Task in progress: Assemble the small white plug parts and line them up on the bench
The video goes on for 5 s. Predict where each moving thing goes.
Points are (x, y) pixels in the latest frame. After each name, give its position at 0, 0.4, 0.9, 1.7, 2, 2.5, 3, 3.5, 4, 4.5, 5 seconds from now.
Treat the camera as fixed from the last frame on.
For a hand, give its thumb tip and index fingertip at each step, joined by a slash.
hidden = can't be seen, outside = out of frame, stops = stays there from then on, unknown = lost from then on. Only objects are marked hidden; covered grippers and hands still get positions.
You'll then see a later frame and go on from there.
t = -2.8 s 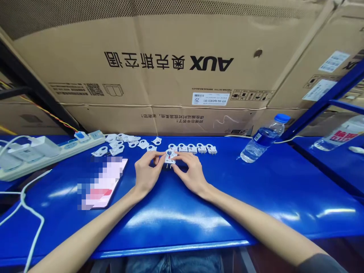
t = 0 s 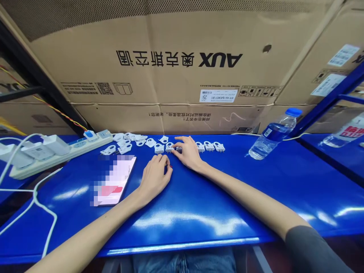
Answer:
white plug with ring: (159, 149) (159, 149) (158, 149) (180, 165) (181, 168) (181, 165) (181, 165) (181, 165) (181, 165) (182, 165) (176, 153)
left hand: (167, 165)/(168, 167) (170, 162)/(171, 165) (172, 164)/(174, 166) (171, 163)/(175, 163) (172, 161)/(174, 161) (176, 163)/(176, 164) (175, 163)/(174, 164) (176, 165)/(177, 168) (174, 164)/(175, 167) (174, 165)/(178, 166) (170, 165)/(169, 157)
right hand: (172, 150)/(171, 148) (170, 151)/(168, 145) (160, 155)/(160, 149) (184, 176)/(183, 170) (184, 180)/(182, 173) (183, 178)/(182, 169) (183, 178)/(182, 170) (183, 178)/(182, 170) (182, 179)/(182, 170) (182, 178)/(183, 169) (177, 165)/(177, 157)

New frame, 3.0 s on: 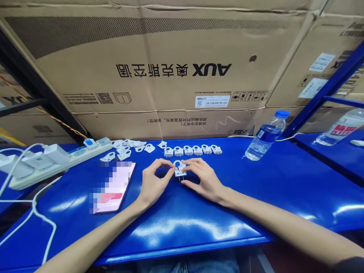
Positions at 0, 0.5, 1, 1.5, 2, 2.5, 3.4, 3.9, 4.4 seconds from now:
white plug with ring: (180, 168) (180, 168) (180, 168) (181, 168) (174, 157) (168, 156) (156, 151) stops
left hand: (174, 166)/(173, 167) (175, 169)/(176, 172) (173, 168)/(174, 170) (173, 169)/(177, 170) (169, 170)/(168, 162) (167, 168)/(164, 156) (176, 178)/(171, 185) (176, 178)/(170, 185) (180, 179)/(176, 159)
right hand: (182, 181)/(181, 173) (182, 182)/(181, 173) (182, 182)/(181, 174) (181, 181)/(182, 173) (176, 169)/(176, 161) (170, 167)/(170, 159) (156, 158)/(158, 152) (157, 161)/(159, 153) (189, 181)/(188, 161)

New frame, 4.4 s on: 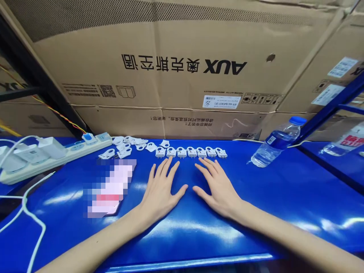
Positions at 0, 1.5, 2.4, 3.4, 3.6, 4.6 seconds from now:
white plug with ring: (221, 153) (221, 153) (221, 153) (221, 153) (222, 154) (195, 187)
left hand: (183, 182)/(180, 162) (161, 158)/(171, 156) (195, 196)/(192, 165) (193, 193)/(188, 171) (191, 192)/(187, 173) (191, 187)/(191, 190)
right hand: (193, 187)/(193, 164) (227, 158)/(205, 160) (200, 185)/(198, 164) (220, 159)/(226, 143) (221, 158)/(224, 146) (192, 204)/(195, 187)

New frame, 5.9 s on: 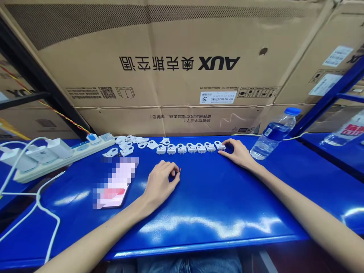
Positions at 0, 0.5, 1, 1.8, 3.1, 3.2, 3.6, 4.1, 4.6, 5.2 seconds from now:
white plug with ring: (210, 147) (210, 147) (210, 147) (211, 146) (189, 171) (189, 172) (201, 152) (212, 147) stops
right hand: (219, 151)/(222, 146) (215, 155)/(218, 140) (209, 154)/(209, 138) (211, 152)/(210, 135) (190, 183)/(185, 159) (190, 183)/(184, 161) (200, 162)/(200, 144) (210, 152)/(210, 141) (208, 155)/(206, 145) (204, 160)/(204, 155)

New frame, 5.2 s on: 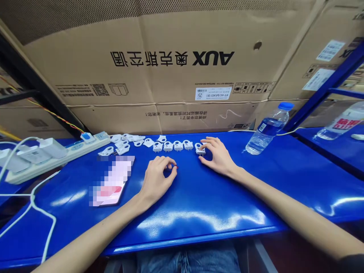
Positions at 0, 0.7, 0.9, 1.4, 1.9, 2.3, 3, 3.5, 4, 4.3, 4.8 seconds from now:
white plug with ring: (200, 149) (186, 163) (185, 166) (189, 157) (198, 144) stops
white plug with ring: (188, 145) (188, 145) (188, 145) (188, 145) (188, 145) (188, 145) (188, 145) (190, 143) (179, 158) (178, 158) (177, 161)
right hand: (200, 157)/(200, 151) (190, 174)/(185, 166) (189, 176)/(183, 167) (192, 168)/(190, 163) (200, 151)/(200, 145) (198, 150)/(199, 143) (190, 152)/(191, 145) (190, 150)/(191, 145) (184, 168)/(181, 163) (184, 167)/(181, 163) (183, 169)/(179, 166)

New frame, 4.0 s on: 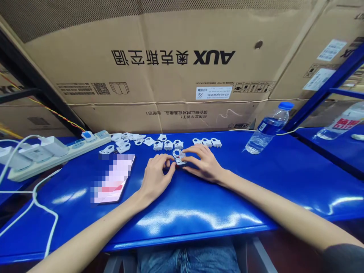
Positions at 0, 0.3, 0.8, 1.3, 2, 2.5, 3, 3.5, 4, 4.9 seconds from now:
white plug with ring: (179, 157) (178, 157) (177, 160) (180, 153) (189, 143) stops
white plug with ring: (178, 144) (178, 144) (178, 144) (178, 144) (178, 144) (178, 144) (178, 144) (177, 145) (177, 151) (176, 154)
right hand: (184, 166)/(181, 161) (184, 166)/(181, 162) (184, 168)/(179, 164) (184, 162)/(182, 157) (190, 146)/(190, 142) (190, 149)/(190, 143) (186, 151)/(184, 145) (180, 150)/(179, 146) (180, 161)/(178, 156) (180, 159)/(177, 156)

